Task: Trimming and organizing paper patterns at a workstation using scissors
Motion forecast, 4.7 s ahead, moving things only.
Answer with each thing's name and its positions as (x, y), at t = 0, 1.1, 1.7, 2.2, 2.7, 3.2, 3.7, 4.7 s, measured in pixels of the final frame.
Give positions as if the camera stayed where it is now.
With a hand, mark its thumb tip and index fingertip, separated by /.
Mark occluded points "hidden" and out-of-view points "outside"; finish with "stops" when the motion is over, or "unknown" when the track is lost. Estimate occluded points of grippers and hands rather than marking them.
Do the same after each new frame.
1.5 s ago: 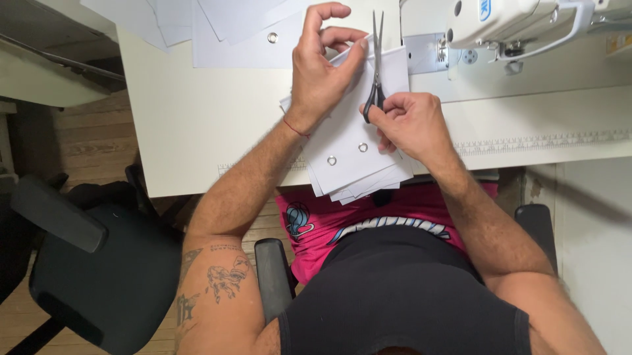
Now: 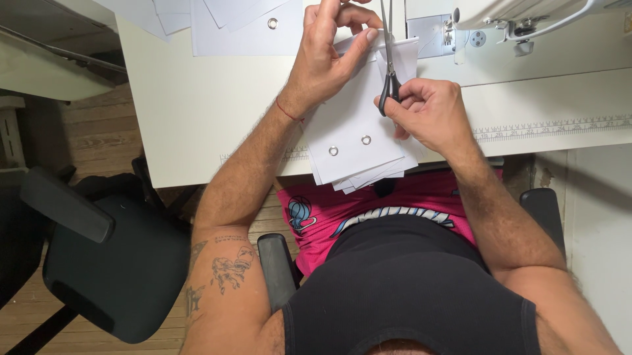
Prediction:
black-handled scissors: (389, 67) (439, 96) (425, 95) (432, 91) (433, 84) (425, 84) (436, 73) (573, 66)
left hand: (372, 32)/(363, 10) (352, 46)/(354, 26) (385, 41)/(379, 57) (389, 50)/(385, 61) (385, 47)/(383, 60) (382, 48)/(384, 64) (385, 48)/(387, 62) (366, 177)/(382, 156)
right hand: (377, 101)/(394, 114) (409, 129)/(415, 115) (424, 126)/(439, 125) (442, 119)/(452, 115) (440, 116)/(452, 105) (436, 113)/(449, 103) (428, 107)/(445, 94) (589, 85)/(589, 82)

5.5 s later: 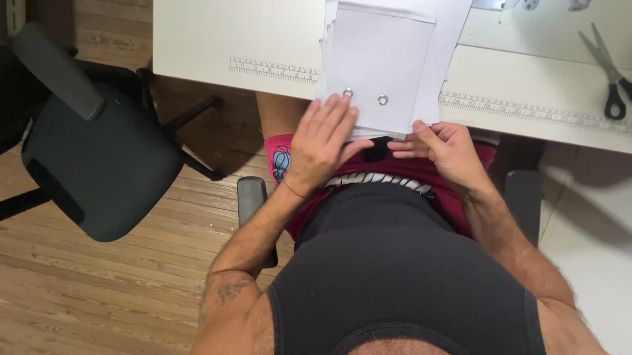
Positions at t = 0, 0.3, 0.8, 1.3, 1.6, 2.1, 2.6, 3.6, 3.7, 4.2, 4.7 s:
stack of white pattern sheets: (390, 64) (388, 67) (389, 43) (343, 17) (349, 3) (372, 10) outside (369, 1) outside (381, 62) (365, 41)
white pattern piece with two eyelets: (375, 69) (375, 76) hidden hidden hidden hidden hidden hidden hidden hidden (361, 37)
left hand: (373, 138)/(357, 107) (358, 138)/(356, 120) (313, 93)/(323, 73) (275, 24)/(275, 12) (281, 23)/outside (318, 32)/outside (339, 35)/outside (350, 31)/outside (337, 7)/outside (344, 68)/(342, 40) (364, 85)/(374, 68)
right hand: (414, 123)/(408, 138) (416, 119)/(406, 132) (442, 120)/(445, 105) (377, 62)/outside (389, 28)/outside (399, 32)/outside (390, 47)/outside (375, 23)/outside (383, 6)/outside (419, 33)/(419, 14) (499, 16)/(378, 20)

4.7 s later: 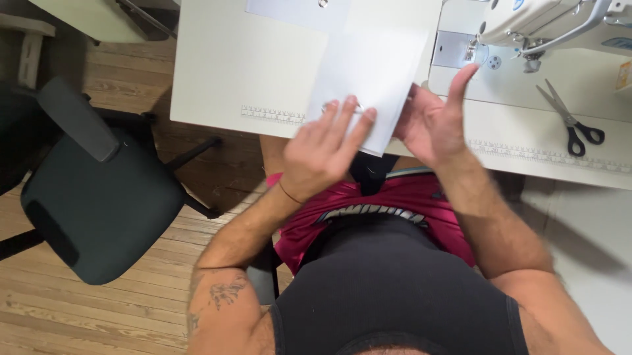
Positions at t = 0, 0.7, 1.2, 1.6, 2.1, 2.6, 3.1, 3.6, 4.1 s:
white pattern piece with two eyelets: (361, 89) (366, 94) (365, 92) (309, 74) (231, 76) (237, 77) stops
white pattern piece with two eyelets: hidden hidden hidden hidden hidden hidden hidden outside (301, 47)
left hand: (362, 126)/(371, 112) (344, 82)/(335, 71) (336, 85)/(306, 62) (269, 58)/(262, 50) (286, 70)/(274, 61) (345, 143)/(347, 161) (199, 163)/(160, 148) outside (251, 39)/(255, 46)
right hand: (471, 72)/(370, 72) (397, 88)/(395, 63) (399, 83)/(396, 64) (397, 85)/(392, 64) (395, 90)/(392, 68) (392, 91)/(395, 65) (386, 96)/(429, 48) (414, 121)/(428, 89) (400, 95)/(414, 46)

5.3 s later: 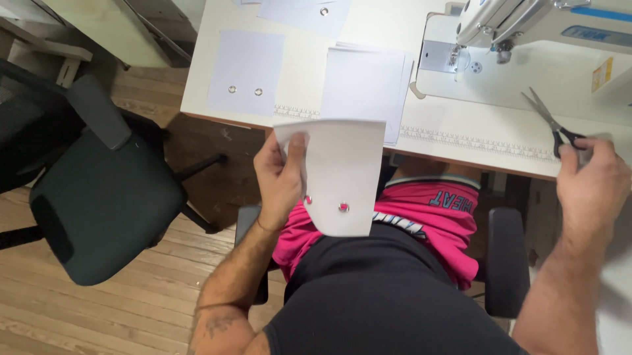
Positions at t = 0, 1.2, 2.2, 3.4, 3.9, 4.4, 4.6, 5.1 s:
black-handled scissors: (555, 127) (395, 155) (452, 127) (458, 106) (438, 104) (450, 115) (446, 116) (439, 114)
white pattern piece with two eyelets: (338, 176) (352, 189) (348, 170) (240, 66) (213, 63) stops
white pattern piece with two eyelets: hidden hidden hidden hidden outside outside (316, 16) (298, 84)
left hand: (299, 135)/(307, 140) (319, 145)/(321, 148) (307, 141)/(312, 140) (230, 48)/(204, 28) outside outside (293, 9)/outside (265, 82)/(253, 49)
right hand: (567, 149)/(577, 146) (377, 196)/(369, 175) (446, 155)/(416, 145) (429, 122)/(438, 109) (415, 134)/(421, 118) (426, 140)/(429, 126) (423, 142)/(428, 126) (419, 139)/(423, 124)

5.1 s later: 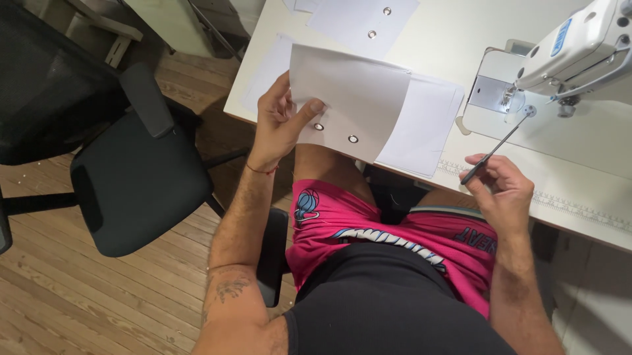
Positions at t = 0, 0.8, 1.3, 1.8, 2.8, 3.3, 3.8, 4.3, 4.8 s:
white pattern piece with two eyelets: (348, 103) (295, 95) (302, 84) (310, 87) hidden hidden hidden hidden hidden
white pattern piece with two eyelets: (360, 22) (360, 22) (360, 22) (362, 20) (297, 86) (309, 92) stops
left hand: (320, 102)/(313, 67) (285, 96)/(255, 79) (295, 78)/(265, 54) (338, 26)/(320, 14) (273, 57)/(246, 36) outside (327, 5)/outside outside unknown

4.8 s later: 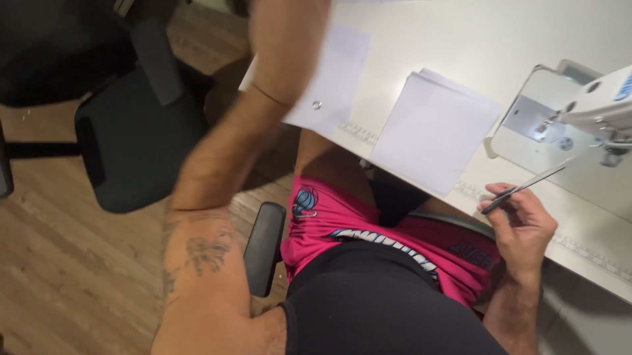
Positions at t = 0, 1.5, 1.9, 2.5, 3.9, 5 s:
black-handled scissors: (516, 188) (523, 191) (516, 191) (483, 182) (450, 253) (497, 233)
white pattern piece with two eyelets: hidden hidden hidden (417, 193) (373, 248) (353, 211)
right hand: (484, 201)/(489, 194) (485, 207)/(495, 195) (477, 206)/(472, 192) (449, 206)/(444, 192) (446, 304)/(424, 279) (447, 262)/(445, 242)

